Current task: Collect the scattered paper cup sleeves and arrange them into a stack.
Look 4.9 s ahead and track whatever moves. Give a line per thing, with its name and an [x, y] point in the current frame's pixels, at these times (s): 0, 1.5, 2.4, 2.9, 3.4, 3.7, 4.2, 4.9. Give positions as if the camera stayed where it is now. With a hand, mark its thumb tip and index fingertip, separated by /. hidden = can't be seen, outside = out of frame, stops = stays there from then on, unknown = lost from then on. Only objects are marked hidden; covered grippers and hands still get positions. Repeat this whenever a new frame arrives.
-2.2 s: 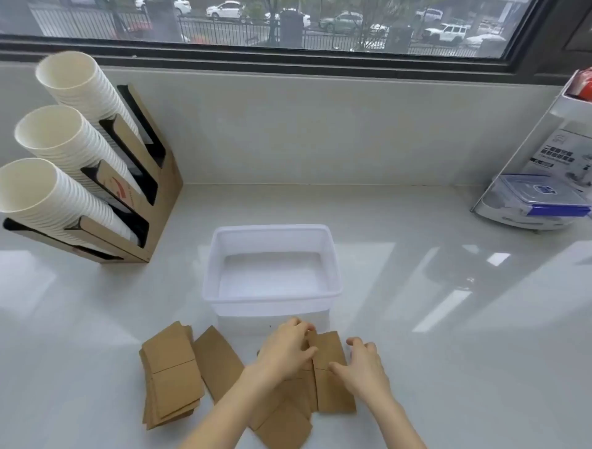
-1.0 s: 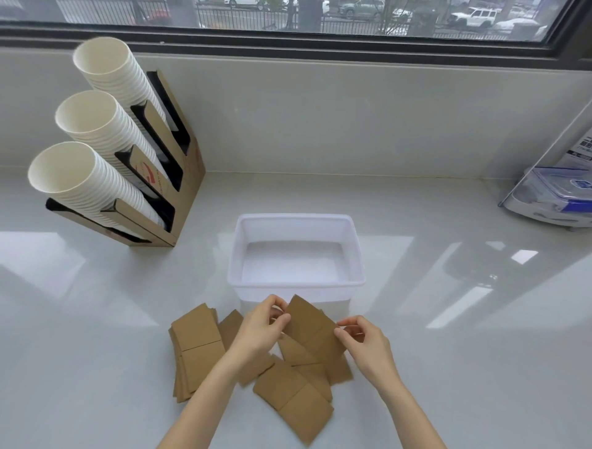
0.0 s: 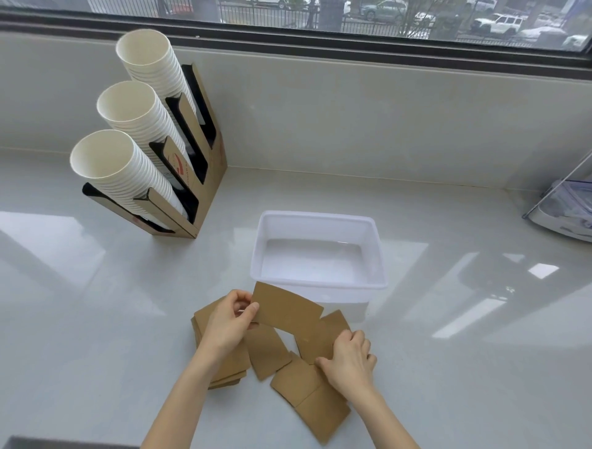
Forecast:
brown paper cup sleeve: [287, 309] [297, 320] [290, 317] [281, 318] [295, 326] [288, 320] [275, 316] [274, 314]
brown paper cup sleeve: [313, 352] [312, 325] hidden hidden hidden hidden hidden hidden
brown paper cup sleeve: [334, 329] [334, 329] [348, 344] [331, 333] [301, 327] hidden hidden hidden
brown paper cup sleeve: [309, 399] [309, 399] [309, 399] [309, 399] [309, 399] [309, 399] [302, 397] [332, 370]
left hand: [255, 302]/[255, 301] [285, 315]/[291, 303] [262, 307]/[268, 299] [265, 311]/[275, 303] [275, 313]/[281, 308] [261, 308]/[265, 299] [249, 307]/[249, 297] [247, 307]/[245, 295]
right hand: [319, 350]/[339, 335] [317, 306]/[309, 297] [352, 344]/[362, 337] [337, 324]/[331, 317] [306, 313]/[306, 305] [322, 308]/[326, 301] [292, 392]/[313, 358] [342, 353]/[325, 343]

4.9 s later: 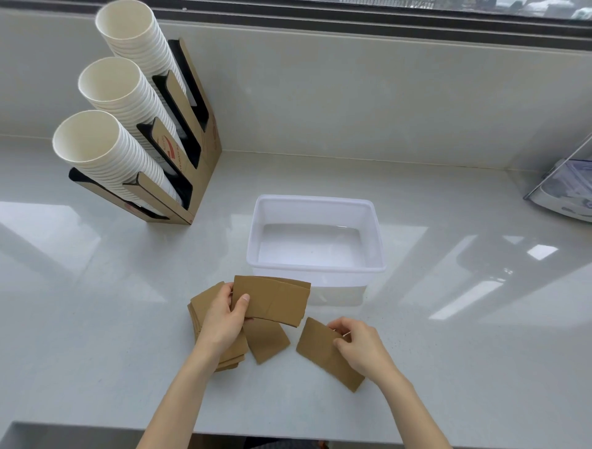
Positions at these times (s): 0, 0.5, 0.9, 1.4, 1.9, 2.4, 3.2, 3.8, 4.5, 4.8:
brown paper cup sleeve: [271, 299] [275, 301] [295, 310] [286, 305] [236, 298] [236, 299] [241, 298] [264, 303] [307, 308] [323, 317]
brown paper cup sleeve: [330, 353] [322, 323] [306, 312] hidden hidden hidden hidden hidden hidden hidden
brown paper cup sleeve: [265, 339] [265, 339] [265, 339] [265, 339] [265, 339] [260, 334] [336, 303] [273, 305] hidden hidden
left hand: [244, 292]/[242, 281] [262, 295]/[268, 290] [280, 296]/[286, 295] [264, 292]/[268, 286] [210, 293]/[213, 286] [209, 293]/[211, 286] [215, 292]/[219, 286] [233, 297]/[246, 294] [284, 303]/[281, 293] [299, 321]/[295, 303]
right hand: [340, 336]/[323, 326] [325, 303]/[314, 299] [307, 293]/[301, 285] [299, 283]/[293, 281] [266, 326]/[285, 308] [266, 336]/[284, 313] [362, 294]/[353, 289] [300, 291]/[302, 282] [332, 309]/[333, 283] [348, 323]/[344, 300]

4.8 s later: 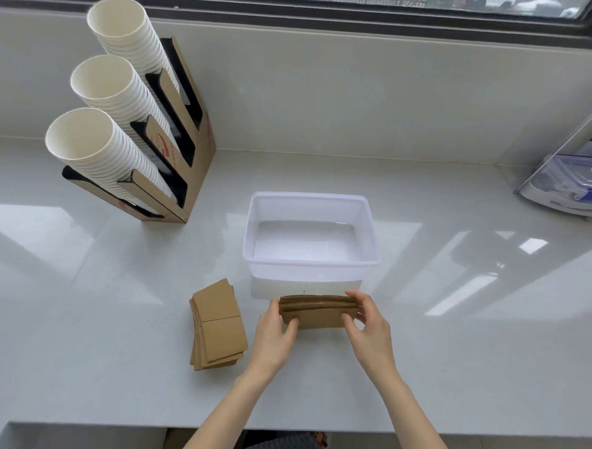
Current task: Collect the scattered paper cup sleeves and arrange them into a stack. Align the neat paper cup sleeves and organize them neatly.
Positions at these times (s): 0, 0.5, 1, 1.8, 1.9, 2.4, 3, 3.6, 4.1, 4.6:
stack of brown cup sleeves: [218, 324] [218, 324] [218, 324] [218, 324] [218, 324] [173, 325] [189, 319] [220, 318] [234, 310] [255, 299]
brown paper cup sleeve: [319, 311] [318, 314] [299, 292] [222, 305] [223, 311] [223, 318] hidden hidden hidden hidden
left hand: [296, 316]/[292, 298] [290, 317]/[292, 307] [265, 284]/[266, 278] [200, 276]/[196, 271] [203, 282]/[199, 274] [215, 308]/[193, 304] [226, 306]/[208, 302] [245, 308]/[246, 310] [245, 294]/[254, 297] [258, 298]/[253, 282]
right hand: [344, 316]/[339, 294] [344, 320]/[335, 298] [316, 305]/[313, 287] [234, 304]/[236, 305] [232, 309]/[236, 310] [232, 318]/[236, 318] [239, 316]/[243, 308] [256, 316]/[253, 308] [256, 310]/[282, 279] [280, 316]/[278, 297]

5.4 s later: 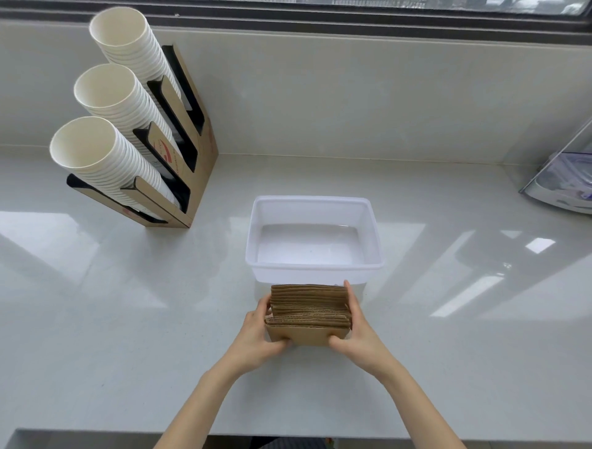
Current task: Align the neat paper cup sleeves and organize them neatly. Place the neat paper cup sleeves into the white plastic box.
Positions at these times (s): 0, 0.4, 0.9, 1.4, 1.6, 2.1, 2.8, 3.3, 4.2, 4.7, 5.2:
stack of brown cup sleeves: [308, 315] [312, 321] [312, 324] [313, 326] [313, 324] [314, 318] [315, 318] [313, 277] [299, 223] [291, 217] [290, 204]
left hand: [293, 342]/[283, 292] [300, 346]/[280, 288] [291, 347]/[292, 298] [290, 350]/[288, 298] [294, 348]/[279, 293] [290, 340]/[291, 296] [291, 342]/[289, 298] [288, 282]/[289, 263] [278, 219]/[277, 215] [278, 206]/[274, 201] [253, 189]/[252, 188]
right hand: [327, 340]/[342, 283] [321, 347]/[351, 290] [329, 351]/[342, 296] [330, 352]/[343, 297] [327, 348]/[345, 295] [331, 340]/[334, 297] [328, 346]/[333, 304] [323, 295]/[318, 271] [314, 235]/[313, 230] [288, 207]/[290, 210] [292, 200]/[287, 210]

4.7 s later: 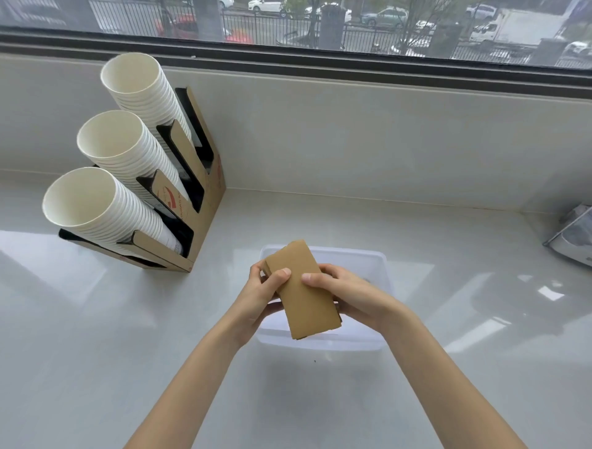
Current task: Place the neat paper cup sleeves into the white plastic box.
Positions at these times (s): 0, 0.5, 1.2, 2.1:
stack of brown cup sleeves: [303, 290] [303, 271] [280, 293] [277, 295]
left hand: [287, 268]/[283, 258] [261, 246]/[260, 241] [257, 276]/[261, 265] [258, 277]/[263, 267]
right hand: [300, 276]/[300, 269] [303, 259]/[296, 266] [280, 280]/[290, 285] [271, 279]/[280, 285]

